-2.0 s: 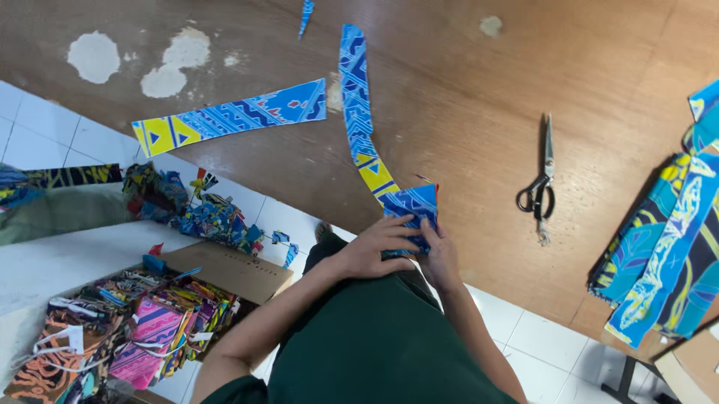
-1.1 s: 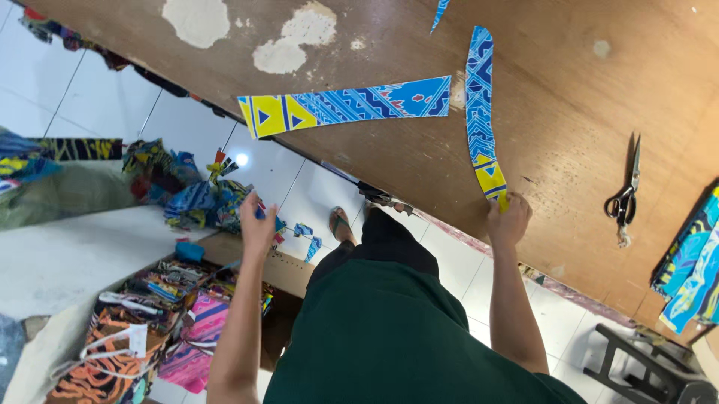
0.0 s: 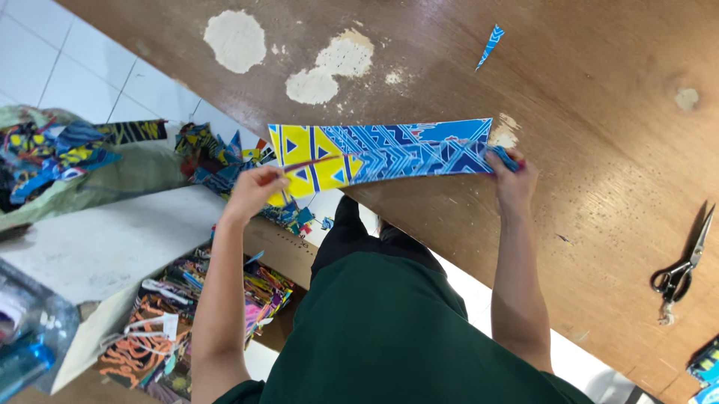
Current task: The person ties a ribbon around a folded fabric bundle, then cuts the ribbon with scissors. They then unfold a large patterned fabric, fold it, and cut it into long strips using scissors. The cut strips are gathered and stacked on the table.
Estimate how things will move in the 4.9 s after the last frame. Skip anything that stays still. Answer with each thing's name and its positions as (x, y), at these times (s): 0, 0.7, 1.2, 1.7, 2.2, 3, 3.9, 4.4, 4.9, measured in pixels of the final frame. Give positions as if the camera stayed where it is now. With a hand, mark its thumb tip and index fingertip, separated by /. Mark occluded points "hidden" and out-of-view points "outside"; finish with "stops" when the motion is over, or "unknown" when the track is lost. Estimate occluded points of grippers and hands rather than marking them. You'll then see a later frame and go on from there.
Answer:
narrow curved blue and yellow fabric strip: (391, 166) (380, 124) (378, 130) (385, 130) (523, 189) outside outside (547, 390) outside
wide tapered blue and yellow fabric strip: (380, 139) (386, 122) (388, 133) (391, 153) (478, 176) (617, 346) (463, 373) (491, 346) (497, 372)
left hand: (288, 183)/(289, 179) (264, 123)/(263, 126) (295, 134)/(288, 125) (292, 127)/(288, 111) (447, 196)/(500, 185) (519, 362)/(529, 355) (479, 282)/(476, 279) (549, 292)/(545, 287) (534, 323)/(532, 318)
right hand: (489, 153)/(495, 147) (480, 130)/(498, 131) (482, 143)/(495, 146) (486, 142)/(498, 143) (560, 212)/(614, 170) outside outside outside outside

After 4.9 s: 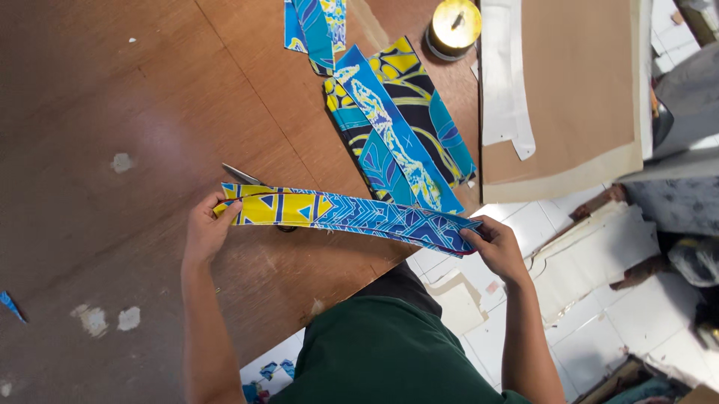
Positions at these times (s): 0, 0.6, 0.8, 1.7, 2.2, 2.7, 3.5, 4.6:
narrow curved blue and yellow fabric strip: (348, 213) (414, 232) (415, 234) (341, 167) (351, 156) (375, 142) (427, 120) (399, 120)
wide tapered blue and yellow fabric strip: (348, 227) (396, 200) (403, 203) (344, 157) (356, 146) (358, 162) (371, 185) (291, 165)
left hand: (239, 203)/(240, 199) (405, 225)/(411, 205) (398, 225)/(408, 206) (258, 126)/(250, 123) (378, 198)/(400, 210) (311, 90)/(313, 85) (379, 174)/(366, 162) (310, 193)/(329, 183)
right hand: (464, 232)/(463, 228) (422, 223)/(411, 221) (421, 222)/(410, 221) (430, 210)/(432, 205) (435, 207)/(438, 192) (470, 209)/(468, 205) (446, 221)/(457, 199) (297, 139)/(290, 152)

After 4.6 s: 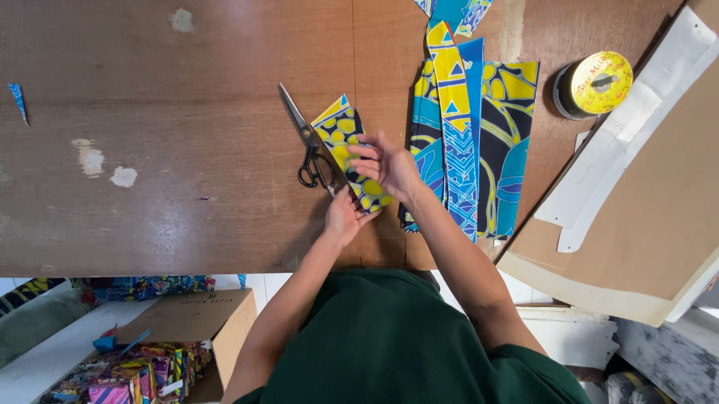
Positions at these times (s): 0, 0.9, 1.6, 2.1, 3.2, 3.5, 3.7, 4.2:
wide tapered blue and yellow fabric strip: (351, 155) (477, 76) (495, 57) (399, 70) (182, 264) (105, 251) (29, 222) outside
bunch of small teal and blue fabric pieces: (453, 15) (453, 15) (473, 60) (417, 63) (186, 244) (98, 228) (8, 199) outside
left hand: (346, 188)/(367, 190) (367, 246)/(362, 226) (373, 245)/(370, 223) (371, 247)/(365, 225) (169, 277)/(162, 263) (83, 288)/(91, 283) (40, 288)/(49, 283) outside
right hand: (384, 141)/(365, 146) (481, 68)/(478, 62) (483, 76)/(526, 73) (404, 61)/(419, 50) (177, 282)/(177, 271) (80, 253)/(88, 245) outside/(0, 222) outside

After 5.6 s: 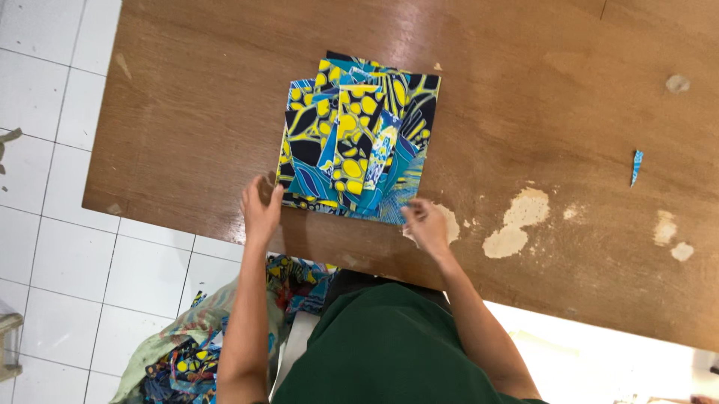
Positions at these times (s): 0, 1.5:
wide tapered blue and yellow fabric strip: (356, 139) (691, 343)
bunch of small teal and blue fabric pieces: (381, 151) (692, 362)
folded yellow, black and teal fabric stack: (357, 140) (692, 341)
left hand: (284, 189)/(265, 176) (637, 316)/(632, 308)
right hand: (403, 207)/(409, 199) (705, 399)/outside

